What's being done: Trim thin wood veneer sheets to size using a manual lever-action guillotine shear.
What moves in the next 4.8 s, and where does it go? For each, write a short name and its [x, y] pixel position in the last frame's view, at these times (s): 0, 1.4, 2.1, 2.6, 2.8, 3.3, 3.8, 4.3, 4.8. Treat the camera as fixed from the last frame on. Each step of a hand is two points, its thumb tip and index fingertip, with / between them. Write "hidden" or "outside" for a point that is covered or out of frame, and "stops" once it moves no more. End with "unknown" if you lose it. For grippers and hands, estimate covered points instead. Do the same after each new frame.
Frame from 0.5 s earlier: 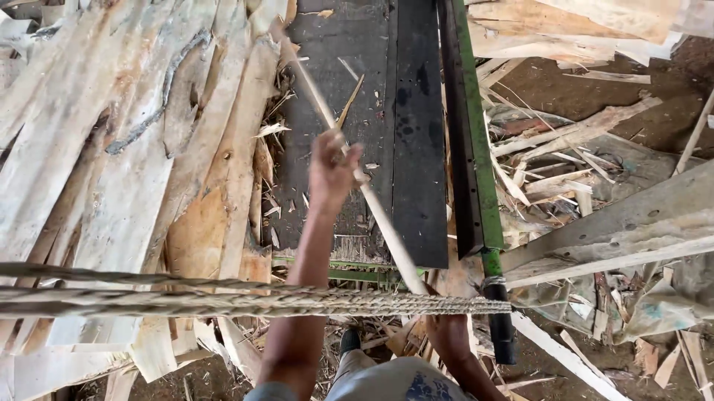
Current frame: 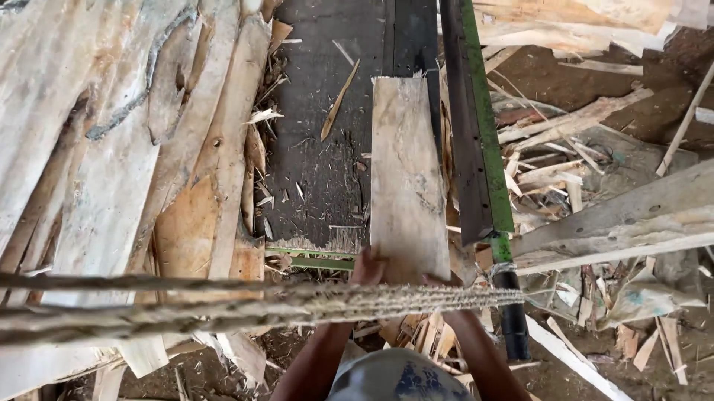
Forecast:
pale rectangular wood veneer sheet: [407, 178] [402, 143] [404, 128] [404, 128] [404, 128] [395, 139] [398, 136] [337, 160] [295, 176]
green shear blade lever with black handle: [486, 162] [450, 139] [461, 136] [470, 128] [447, 130] [448, 135] [451, 141] [457, 153] [449, 130]
left hand: [389, 259]/[380, 246] [397, 215]/[379, 208] [435, 217]/[435, 211] [555, 284]/[544, 283] [501, 299]/[501, 295] [402, 220]/[376, 205] [378, 207]/[371, 203] [356, 239]/[349, 232] [340, 242]/[345, 239]
right hand: [441, 279]/[436, 277] [462, 307]/[491, 268] [472, 306]/[498, 266] [478, 302]/[489, 302] [449, 312]/[453, 310] [462, 312]/[471, 291] [461, 306]/[470, 286] [469, 311]/[477, 289] [477, 297]/[478, 284]

